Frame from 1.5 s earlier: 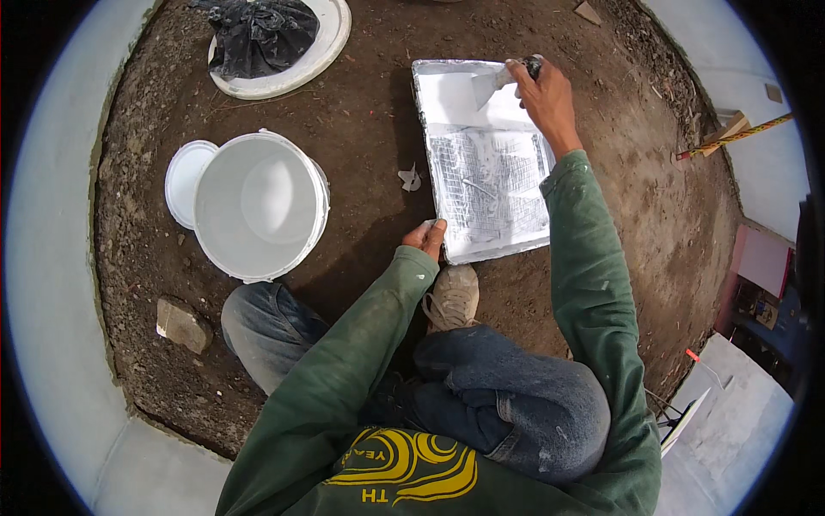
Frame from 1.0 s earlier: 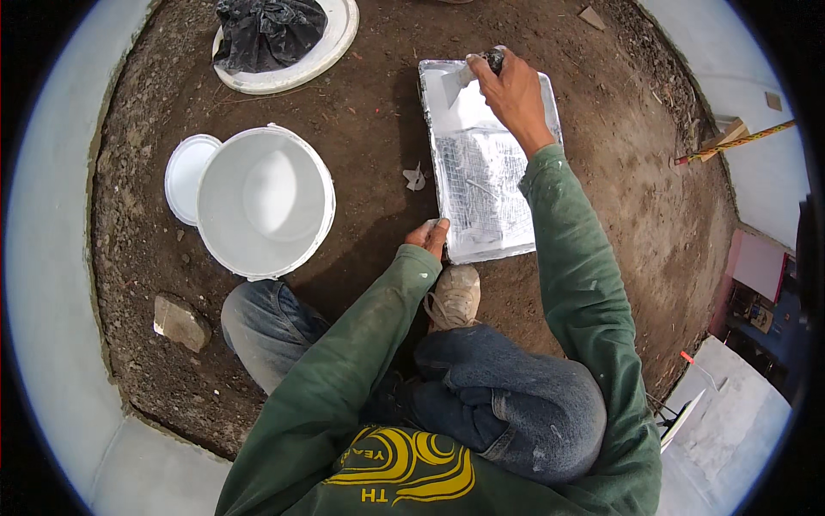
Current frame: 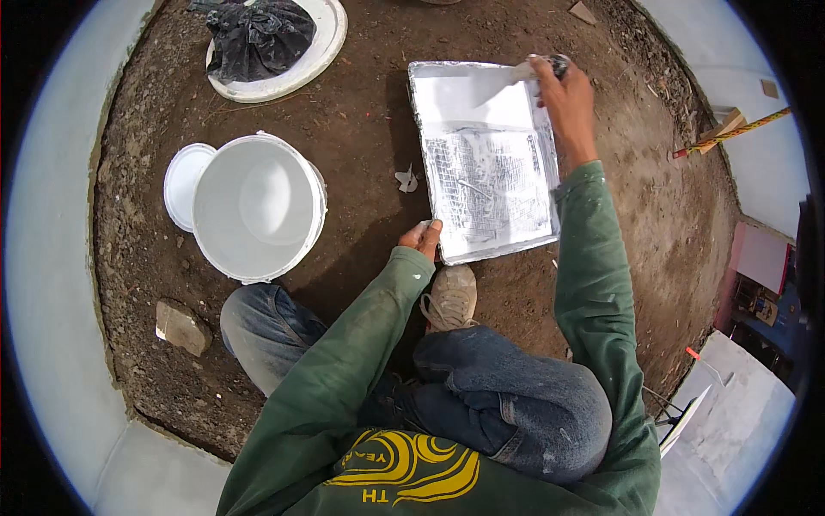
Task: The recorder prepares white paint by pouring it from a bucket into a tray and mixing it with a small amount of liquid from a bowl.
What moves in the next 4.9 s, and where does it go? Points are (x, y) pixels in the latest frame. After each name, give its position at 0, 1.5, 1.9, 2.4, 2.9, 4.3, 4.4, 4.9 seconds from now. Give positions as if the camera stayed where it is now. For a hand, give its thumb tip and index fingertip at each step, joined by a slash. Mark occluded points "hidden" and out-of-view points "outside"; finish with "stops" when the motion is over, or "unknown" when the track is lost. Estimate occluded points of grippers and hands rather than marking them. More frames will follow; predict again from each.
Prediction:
putty knife: (518, 74) (474, 76) (452, 69) (456, 70) (544, 82) (529, 75) (521, 82) (525, 126)
left hand: (438, 224)/(440, 225) (439, 221)/(444, 229) (440, 220)/(442, 227) (440, 219)/(444, 227) (414, 223)/(417, 226) (414, 226)/(419, 228) (416, 227)/(416, 225) (421, 223)/(422, 221)
right hand: (536, 61)/(540, 78) (480, 63)/(500, 74) (448, 61)/(472, 72) (451, 63)/(470, 76) (548, 81)/(548, 81) (528, 77)/(535, 74) (519, 84)/(529, 80) (533, 126)/(545, 121)

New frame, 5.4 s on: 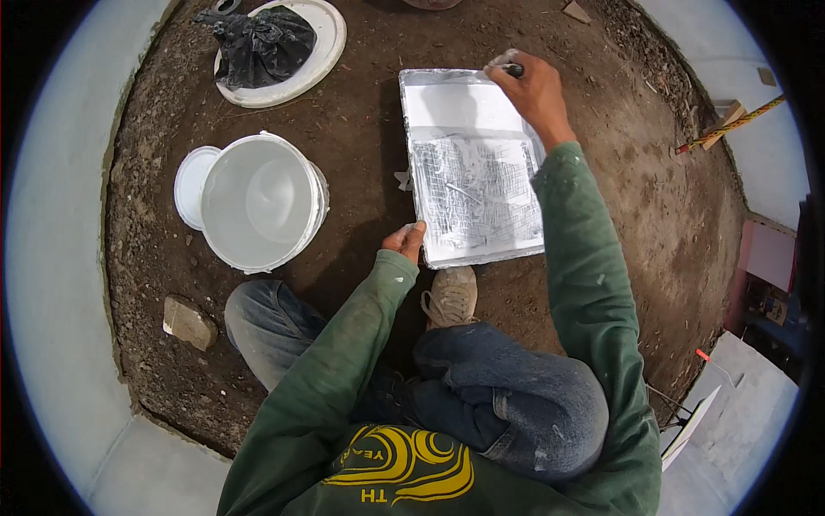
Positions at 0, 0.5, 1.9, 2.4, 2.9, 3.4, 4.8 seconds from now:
putty knife: (498, 71) (487, 108) (468, 125) (436, 76) (446, 121) (472, 85) (509, 151)
right hand: (495, 72)/(504, 68) (493, 107)/(505, 101) (477, 122)/(493, 120) (433, 80)/(449, 75) (446, 122)/(462, 116) (474, 86)/(486, 85) (527, 164)/(522, 173)

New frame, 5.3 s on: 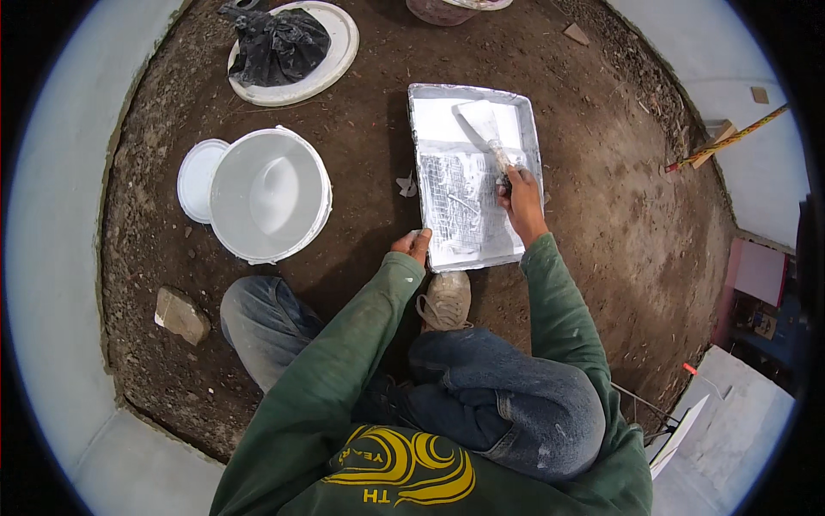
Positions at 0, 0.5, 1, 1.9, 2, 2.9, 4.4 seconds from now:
putty knife: (492, 141) (539, 139) (608, 131) (583, 130) (565, 132) (532, 105) (444, 98)
left hand: (426, 230)/(431, 235) (426, 233)/(430, 235) (412, 241)/(416, 243) (386, 247)/(395, 249) (386, 248)/(394, 250) (407, 256)/(415, 256) (449, 246)/(447, 243)
right hand: (511, 167)/(505, 172) (566, 179)/(560, 179) (638, 184)/(639, 182) (616, 172)/(621, 164) (595, 169)/(601, 162) (531, 105)/(543, 102) (441, 93)/(456, 95)

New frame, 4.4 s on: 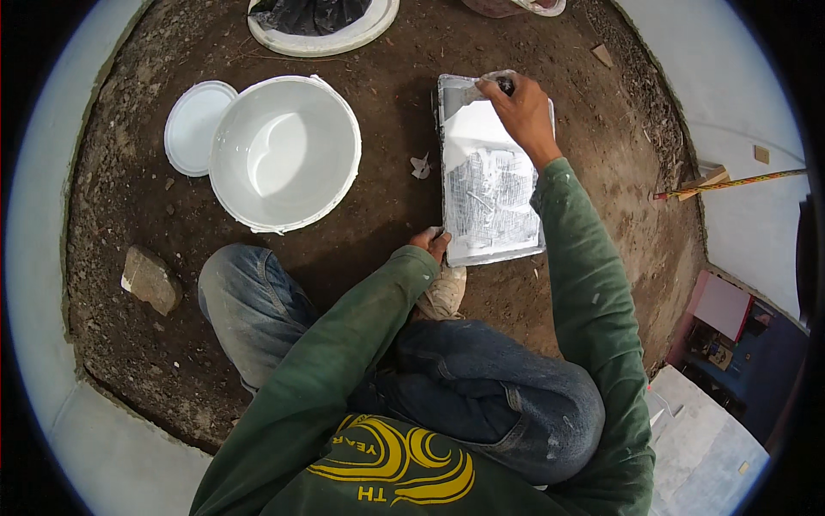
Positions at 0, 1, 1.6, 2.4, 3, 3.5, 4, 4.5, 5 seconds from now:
putty knife: (485, 89) (526, 104) (546, 112) (557, 118) (537, 164) (520, 146) (534, 139) (566, 139) (574, 136)
left hand: (448, 234)/(444, 231) (446, 234)/(431, 228) (442, 235)/(428, 229) (441, 233)/(430, 231) (439, 230)/(429, 226) (434, 232)/(427, 228) (437, 230)/(427, 226) (439, 228)/(421, 219) (435, 224)/(421, 218)
right hand: (485, 84)/(495, 89) (540, 96)/(551, 106) (558, 107)/(567, 116) (567, 115)/(576, 120) (550, 176)/(548, 184) (528, 156)/(543, 153) (543, 171)/(547, 170) (574, 182)/(583, 176) (583, 183)/(593, 176)

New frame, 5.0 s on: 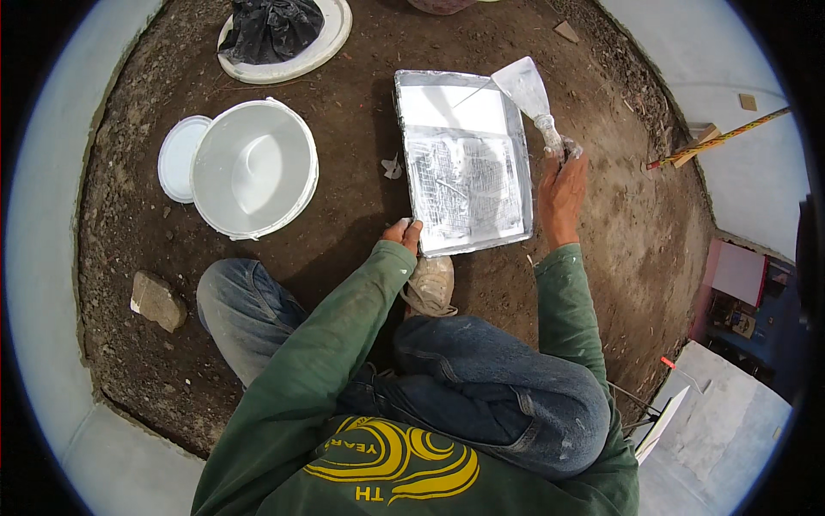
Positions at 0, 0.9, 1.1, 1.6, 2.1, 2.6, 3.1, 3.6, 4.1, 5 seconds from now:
paint tray: (464, 163) (463, 162) (468, 162) (468, 162) (465, 163) (466, 163) (466, 163) (460, 173) (453, 183) (450, 185)
putty knife: (536, 110) (511, 90) (520, 92) (511, 93) (504, 95) (515, 93) (507, 98) (512, 101) (503, 120) (488, 121)
left hand: (418, 223)/(407, 219) (419, 227)/(404, 224) (423, 228)/(407, 226) (423, 229)/(407, 226) (421, 229)/(407, 227) (422, 228)/(411, 226) (422, 228)/(409, 226) (410, 237)/(400, 235) (402, 249)/(388, 244) (394, 238)/(389, 233)
right hand: (554, 155)/(564, 147) (518, 90)/(529, 94) (522, 90)/(532, 93) (518, 90)/(525, 93) (512, 91)/(522, 93) (516, 88)/(524, 92) (513, 95)/(521, 98) (516, 97)/(527, 98) (510, 117)/(519, 119) (499, 121)/(509, 124)

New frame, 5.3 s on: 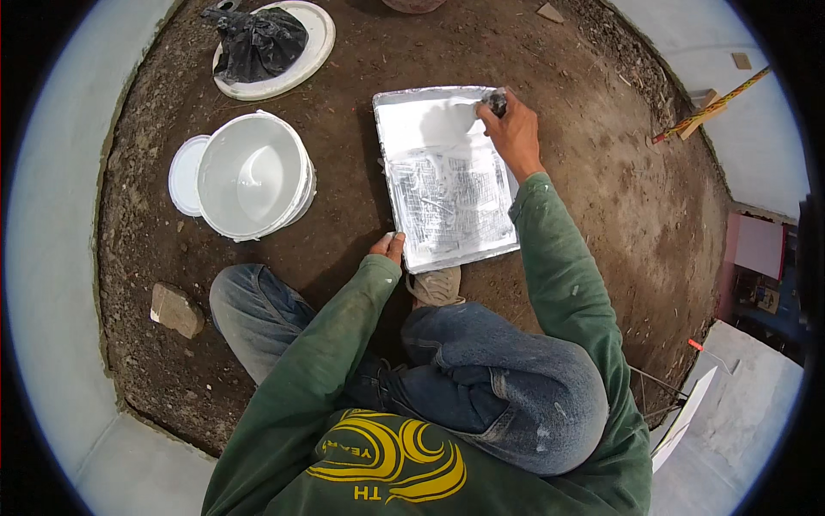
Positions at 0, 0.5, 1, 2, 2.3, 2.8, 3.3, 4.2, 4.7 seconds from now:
putty knife: (478, 110) (495, 109) (493, 119) (482, 115) (481, 114) (466, 106) (446, 113) (431, 114) (425, 99)
left hand: (401, 236)/(395, 234) (403, 236)/(397, 233) (417, 235)/(412, 237) (417, 232)/(414, 238) stops
right hand: (486, 109)/(498, 105) (494, 106)/(506, 108) (499, 112)/(511, 108) (491, 106)/(502, 108) (486, 105)/(498, 106) (467, 102)/(481, 104) (453, 106)/(466, 101) (431, 105)/(449, 104) (420, 99)/(433, 104)

